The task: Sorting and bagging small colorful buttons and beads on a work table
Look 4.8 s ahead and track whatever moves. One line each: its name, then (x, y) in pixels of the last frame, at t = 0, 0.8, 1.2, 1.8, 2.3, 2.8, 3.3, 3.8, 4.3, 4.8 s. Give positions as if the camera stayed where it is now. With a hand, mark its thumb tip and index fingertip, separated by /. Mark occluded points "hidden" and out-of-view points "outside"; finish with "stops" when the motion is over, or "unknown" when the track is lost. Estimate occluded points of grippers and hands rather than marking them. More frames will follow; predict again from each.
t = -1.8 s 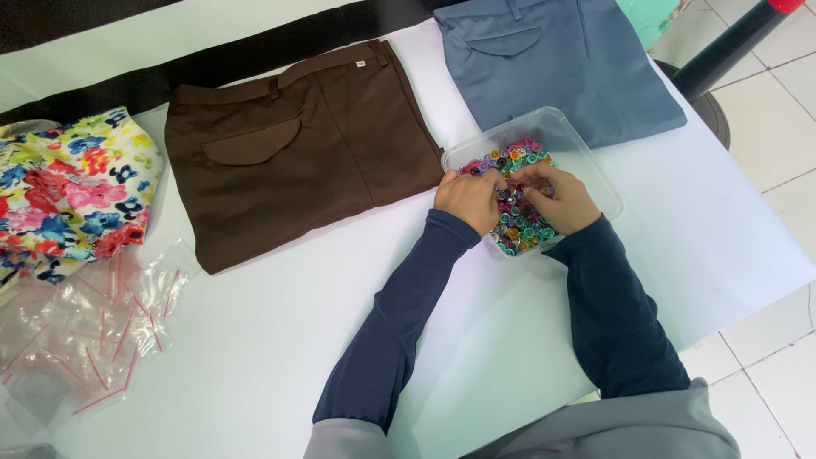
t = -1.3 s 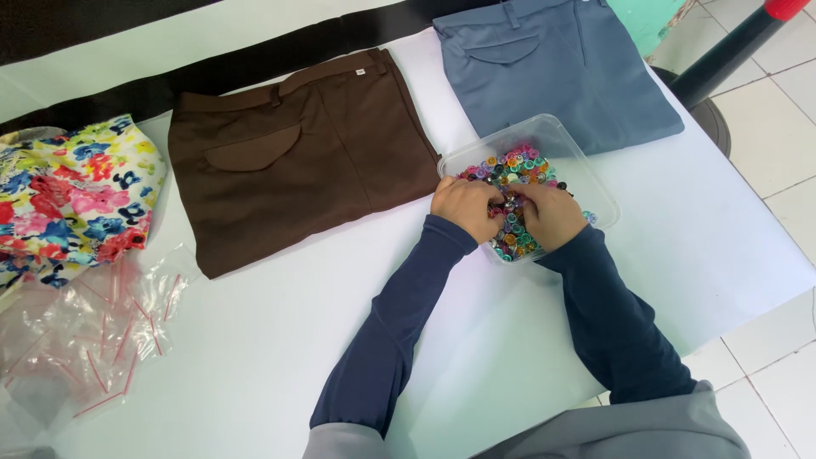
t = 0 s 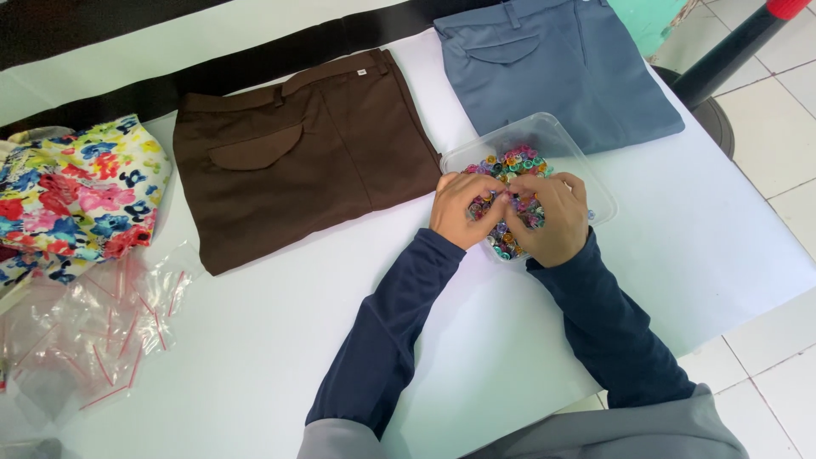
small pink button: (507, 190) (407, 259) (383, 251) stops
left hand: (506, 195)/(505, 192) (402, 266)/(398, 259) (376, 258)/(376, 250) (379, 257)/(375, 251) (377, 262)/(373, 253) (393, 257)/(384, 236) (479, 205)/(480, 180) (477, 196)/(475, 193) (487, 196)/(489, 171) (487, 194)/(487, 163)
right hand: (509, 198)/(511, 183) (407, 270)/(400, 253) (383, 257)/(379, 249) (389, 260)/(383, 252) (389, 263)/(382, 246) (404, 263)/(394, 255) (489, 195)/(487, 176) (492, 206)/(489, 183) (500, 181)/(494, 179) (500, 182)/(493, 172)

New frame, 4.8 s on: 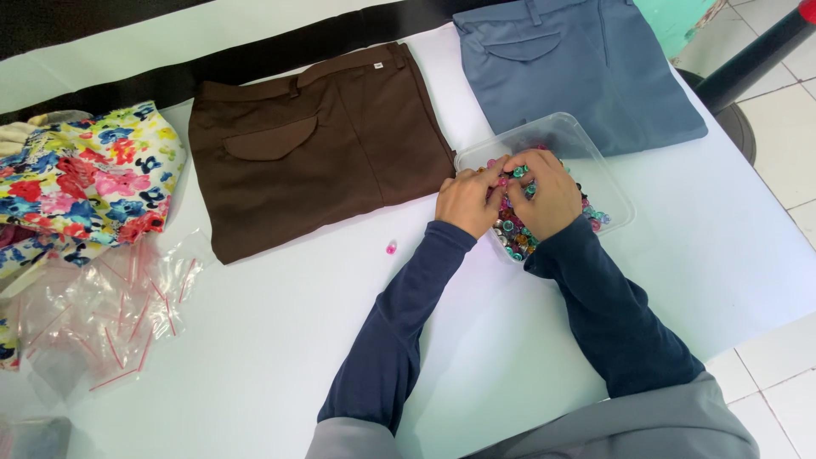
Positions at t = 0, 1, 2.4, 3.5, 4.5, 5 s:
small pink button: (390, 249) (390, 249) (362, 254) (364, 251) stops
small pink button: (504, 182) (501, 181) (388, 241) stops
left hand: (501, 192)/(502, 161) (502, 189)/(499, 182) (360, 258)/(355, 248) (359, 256)/(356, 246) (357, 255)/(360, 245) (355, 254)/(362, 241)
right hand: (515, 180)/(508, 170) (502, 174)/(499, 175) (377, 249)/(371, 240) stops

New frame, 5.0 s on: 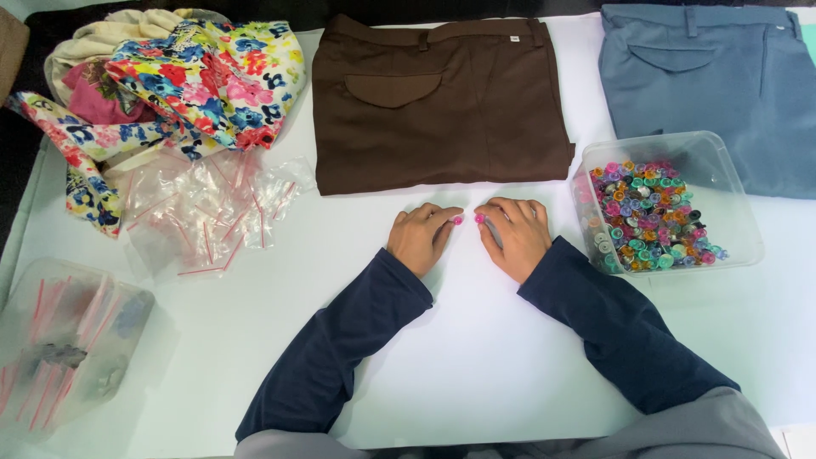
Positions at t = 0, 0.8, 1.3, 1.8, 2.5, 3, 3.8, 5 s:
small pink button: hidden hidden hidden hidden hidden (645, 182) (644, 169) (434, 222)
left hand: (450, 223)/(461, 213) (576, 233)/(585, 220) (603, 200)/(607, 191) (604, 209)/(597, 201) (633, 212)/(634, 175) (634, 208)/(643, 187) (647, 179)/(646, 166) (436, 232)/(439, 220)
right hand: (480, 226)/(477, 211) (628, 196)/(639, 161) (601, 222)/(596, 198) (628, 195)/(624, 187) (666, 179)/(651, 167) (644, 186)/(653, 184) (646, 179)/(651, 165) (478, 225)/(477, 202)

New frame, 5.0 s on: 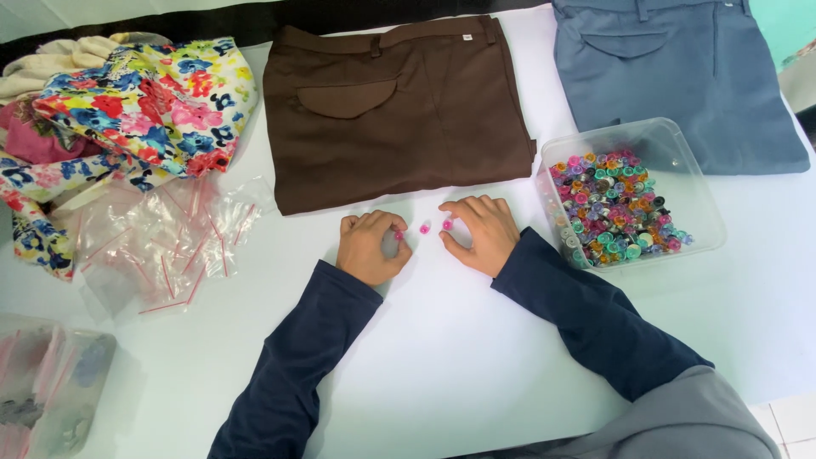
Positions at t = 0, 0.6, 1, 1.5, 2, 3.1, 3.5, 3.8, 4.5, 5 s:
left hand: (402, 245)/(404, 232) (397, 240)/(399, 220) (398, 241)/(399, 221) (399, 242)/(397, 220) (397, 236)/(398, 216) (400, 238)/(397, 217) (408, 234)/(406, 212) (533, 237)/(540, 221) (590, 210)/(595, 204) (587, 218)/(577, 208)
right hand: (443, 234)/(440, 211) (451, 232)/(446, 221) (450, 232)/(446, 220) (429, 240)/(429, 216) (426, 232)/(422, 216) (450, 232)/(445, 209) (489, 255)/(486, 240) (604, 202)/(604, 194) (597, 205)/(581, 194) (593, 195)/(596, 197)

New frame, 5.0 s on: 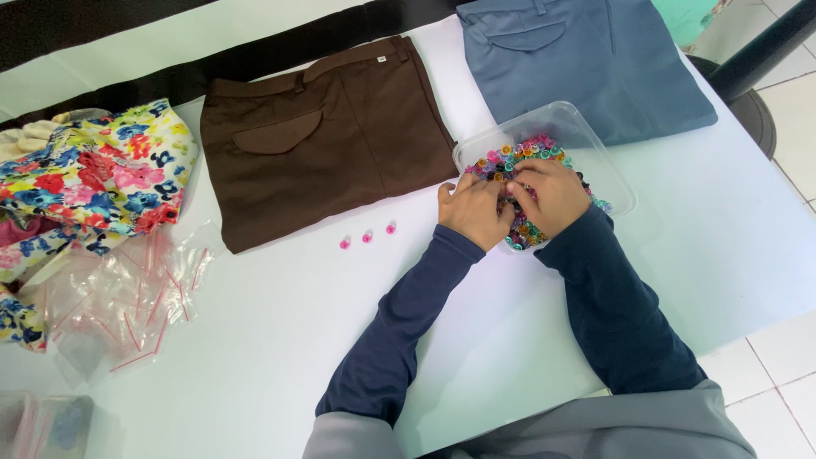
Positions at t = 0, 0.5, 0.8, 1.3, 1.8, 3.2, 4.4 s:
small pink button: hidden (507, 179) (451, 243) (402, 239) (407, 220) (412, 224) (405, 220)
left hand: (508, 207)/(500, 199) (507, 190)/(505, 173) (446, 242)/(446, 238) (392, 246)/(390, 244) (368, 245)/(363, 227) (380, 240)/(376, 228) (403, 264)/(402, 248)
right hand: (509, 185)/(515, 186) (510, 177)/(514, 168) (445, 246)/(441, 236) (395, 245)/(394, 227) (399, 225)/(398, 219) (402, 233)/(397, 220) (404, 284)/(405, 285)

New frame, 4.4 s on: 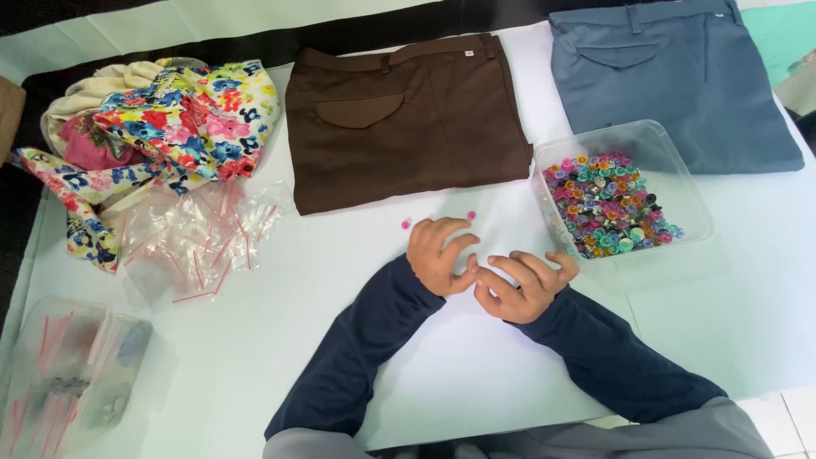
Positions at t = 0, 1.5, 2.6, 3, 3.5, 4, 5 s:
small pink button: hidden hidden (546, 198) (399, 242) (374, 228) (380, 229) hidden
left hand: (475, 255)/(477, 239) (572, 207)/(573, 199) (551, 205)/(546, 191) (401, 247)/(401, 240) (374, 234)/(374, 222) (380, 237)/(382, 228) (422, 243)/(427, 232)
right hand: (484, 273)/(483, 274) (592, 192)/(581, 178) (549, 202)/(550, 195) (463, 256)/(456, 245) (461, 226)/(456, 196) (465, 228)/(460, 204) (485, 232)/(488, 221)

